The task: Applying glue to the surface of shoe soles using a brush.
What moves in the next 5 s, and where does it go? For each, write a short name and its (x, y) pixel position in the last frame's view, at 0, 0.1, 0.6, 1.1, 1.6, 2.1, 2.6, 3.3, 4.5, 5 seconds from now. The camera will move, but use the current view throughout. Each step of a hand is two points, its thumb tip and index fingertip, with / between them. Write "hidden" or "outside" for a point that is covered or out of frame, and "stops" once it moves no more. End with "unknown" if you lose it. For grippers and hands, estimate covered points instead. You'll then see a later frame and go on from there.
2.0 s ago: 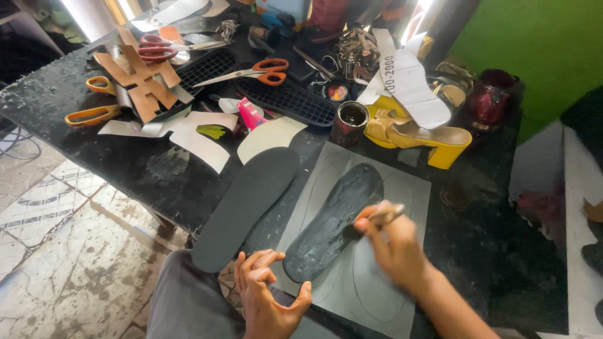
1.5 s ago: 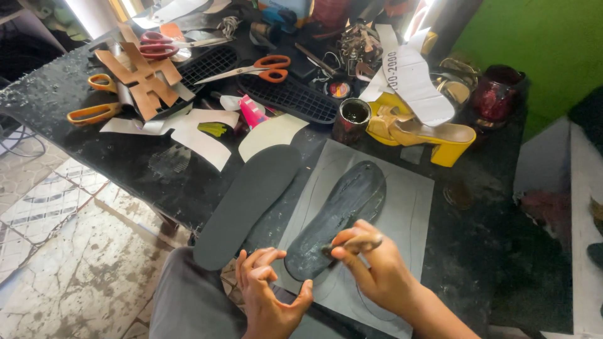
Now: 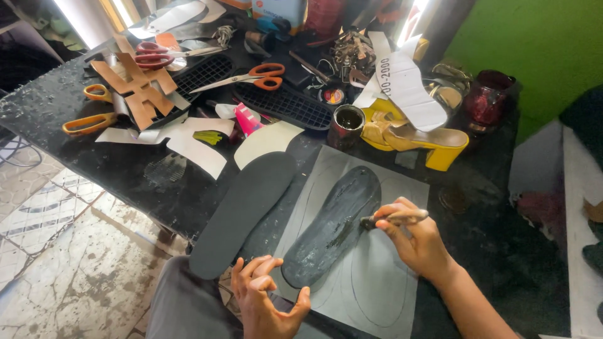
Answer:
wooden-handled glue brush: (394, 218) (401, 206) (404, 192) (400, 175) (386, 153) (370, 151) (347, 235) (376, 187) (401, 144) (373, 145)
right hand: (381, 218)/(383, 214) (385, 210)/(386, 207) (389, 195)/(389, 192) (386, 180)/(386, 177) (372, 159)/(376, 158) (363, 151)/(369, 155) (338, 237)/(342, 236) (360, 197)/(361, 195) (381, 146)/(384, 150) (364, 146)/(373, 149)

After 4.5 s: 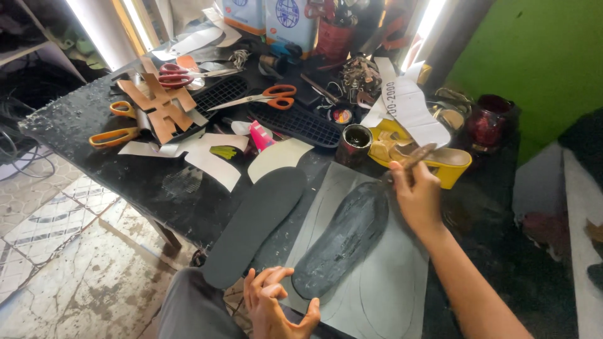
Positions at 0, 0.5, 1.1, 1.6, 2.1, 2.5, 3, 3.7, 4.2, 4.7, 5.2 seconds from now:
wooden-handled glue brush: (409, 163) (382, 164) (368, 166) (367, 160) (338, 193) (339, 197) (398, 179) (378, 190) (391, 205) (375, 235) (358, 267)
right hand: (390, 165)/(393, 169) (373, 164)/(382, 168) (363, 165)/(370, 166) (353, 169)/(363, 170) (339, 190)/(343, 189) (331, 203)/(337, 201) (386, 183)/(379, 184) (366, 201)/(369, 196) (381, 207)/(383, 204) (367, 234)/(369, 229) (349, 268)/(349, 264)

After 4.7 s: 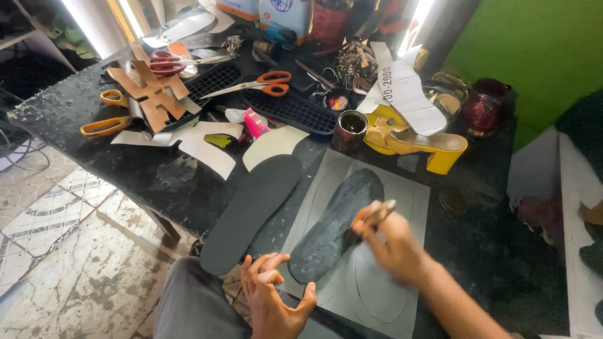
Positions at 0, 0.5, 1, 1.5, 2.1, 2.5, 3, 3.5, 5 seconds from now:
wooden-handled glue brush: (371, 220) (354, 252) (384, 225) (364, 204) (383, 154) (377, 157) (374, 181) (397, 190) (373, 190)
right hand: (363, 219)/(365, 214) (345, 253)/(345, 249) (371, 228)/(373, 224) (360, 201)/(362, 197) (369, 162)/(373, 162) (367, 163)/(371, 161) (365, 185)/(360, 184) (393, 195)/(388, 180) (377, 204)/(378, 188)

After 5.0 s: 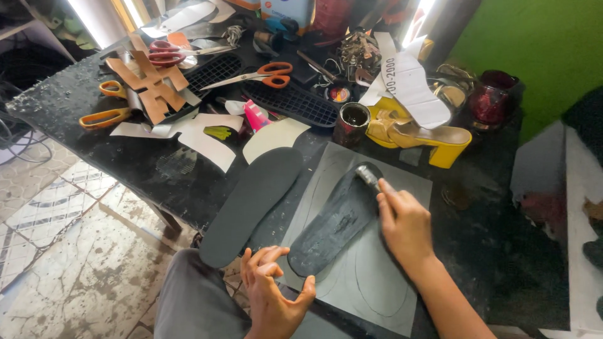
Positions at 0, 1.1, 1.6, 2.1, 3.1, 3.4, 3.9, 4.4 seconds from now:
wooden-handled glue brush: (376, 185) (378, 209) (355, 209) (390, 185) (343, 188) (359, 167) (395, 155) (379, 152)
right hand: (379, 199)/(381, 182) (384, 228)/(377, 218) (361, 238)/(365, 207) (408, 214)/(398, 197) (334, 196)/(337, 196) (350, 174)/(354, 174) (382, 162)/(385, 163) (371, 154)/(378, 157)

